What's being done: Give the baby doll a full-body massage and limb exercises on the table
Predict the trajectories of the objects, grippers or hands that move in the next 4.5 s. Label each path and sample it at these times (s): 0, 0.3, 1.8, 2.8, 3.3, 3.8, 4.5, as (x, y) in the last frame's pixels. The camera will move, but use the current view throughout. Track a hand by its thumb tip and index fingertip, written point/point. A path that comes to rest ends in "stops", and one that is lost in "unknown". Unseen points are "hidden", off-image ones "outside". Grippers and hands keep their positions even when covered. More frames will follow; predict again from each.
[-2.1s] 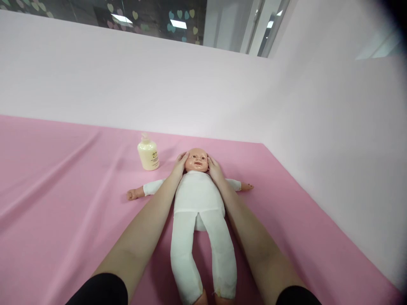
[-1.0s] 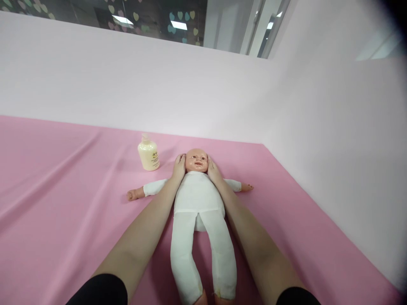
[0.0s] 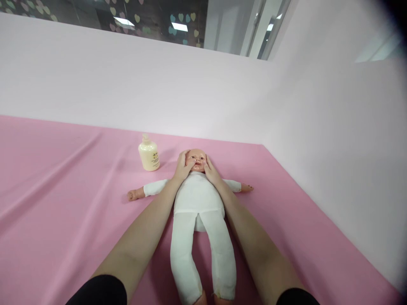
right hand: (203, 159)/(206, 154) (197, 166)/(207, 154) unknown

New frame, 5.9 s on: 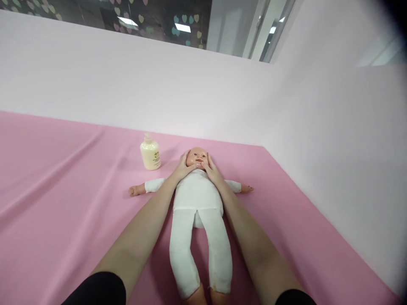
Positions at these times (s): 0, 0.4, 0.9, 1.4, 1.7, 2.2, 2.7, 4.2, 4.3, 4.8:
left hand: (198, 165)/(190, 150) (195, 163)/(189, 150) (192, 159)/(189, 150) (191, 157)/(189, 150) (187, 155)/(189, 150) (198, 168)/(189, 150) unknown
right hand: (202, 162)/(209, 152) (205, 160)/(208, 153) (204, 160)/(208, 153) (206, 159)/(208, 152) (209, 157)/(207, 152) (200, 163)/(208, 152) (198, 166)/(209, 153) (202, 167)/(208, 153) (202, 167)/(208, 153) (206, 167)/(207, 154)

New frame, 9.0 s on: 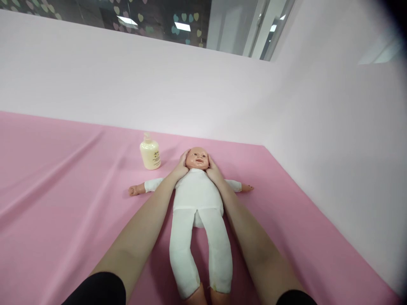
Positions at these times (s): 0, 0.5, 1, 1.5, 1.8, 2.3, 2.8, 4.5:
baby doll in white bodysuit: (197, 201) (198, 201) (198, 200) (198, 200) (199, 200) (198, 200) (199, 201) (198, 214)
left hand: (195, 166)/(190, 149) (195, 160)/(191, 149) (191, 151)/(193, 151) unknown
right hand: (201, 162)/(203, 154) (203, 170)/(207, 153) (204, 169)/(208, 153) (205, 169)/(204, 151) (206, 169)/(204, 151) (204, 169)/(209, 152) (203, 161)/(207, 151) (175, 212)/(170, 205)

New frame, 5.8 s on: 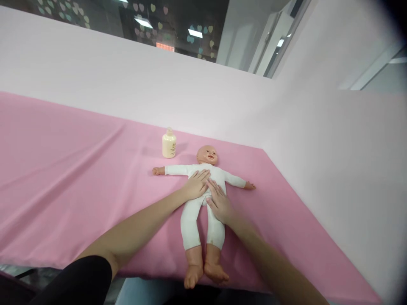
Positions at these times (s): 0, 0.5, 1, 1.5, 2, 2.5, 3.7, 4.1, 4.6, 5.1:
left hand: (208, 184)/(211, 174) (207, 190)/(212, 187) (208, 184)/(214, 183) (207, 183)/(213, 173) (204, 176)/(208, 170) (200, 175)/(203, 168) (192, 171)/(191, 167) (183, 169)/(182, 167) (197, 174)/(197, 167) (209, 190)/(213, 193)
right hand: (207, 198)/(207, 182) (200, 180)/(193, 176) (210, 174)/(208, 167) (204, 186)/(208, 173) (201, 182)/(197, 172) (205, 179)/(208, 168) (226, 174)/(225, 172) (232, 175)/(231, 177) (220, 174)/(218, 169) (205, 179)/(197, 174)

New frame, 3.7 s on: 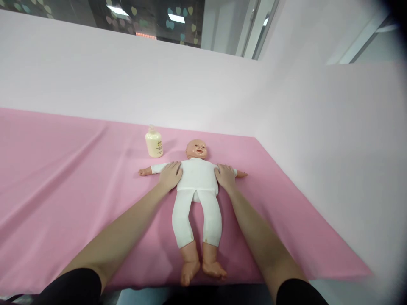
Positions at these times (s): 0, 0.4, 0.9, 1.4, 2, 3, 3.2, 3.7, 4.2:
left hand: (181, 168)/(180, 164) (171, 167)/(170, 165) (186, 171)/(186, 164) (199, 186)/(203, 189) (196, 176)/(201, 170) (196, 178)/(202, 169) (195, 176)/(199, 168) (196, 179)/(201, 172) (198, 184)/(205, 184)
right hand: (216, 168)/(216, 165) (223, 168)/(223, 170) (210, 168)/(208, 163) (193, 176)/(184, 171) (196, 173)/(198, 164) (197, 175)/(204, 163) (196, 179)/(202, 167) (198, 171)/(198, 162) (194, 173)/(188, 168)

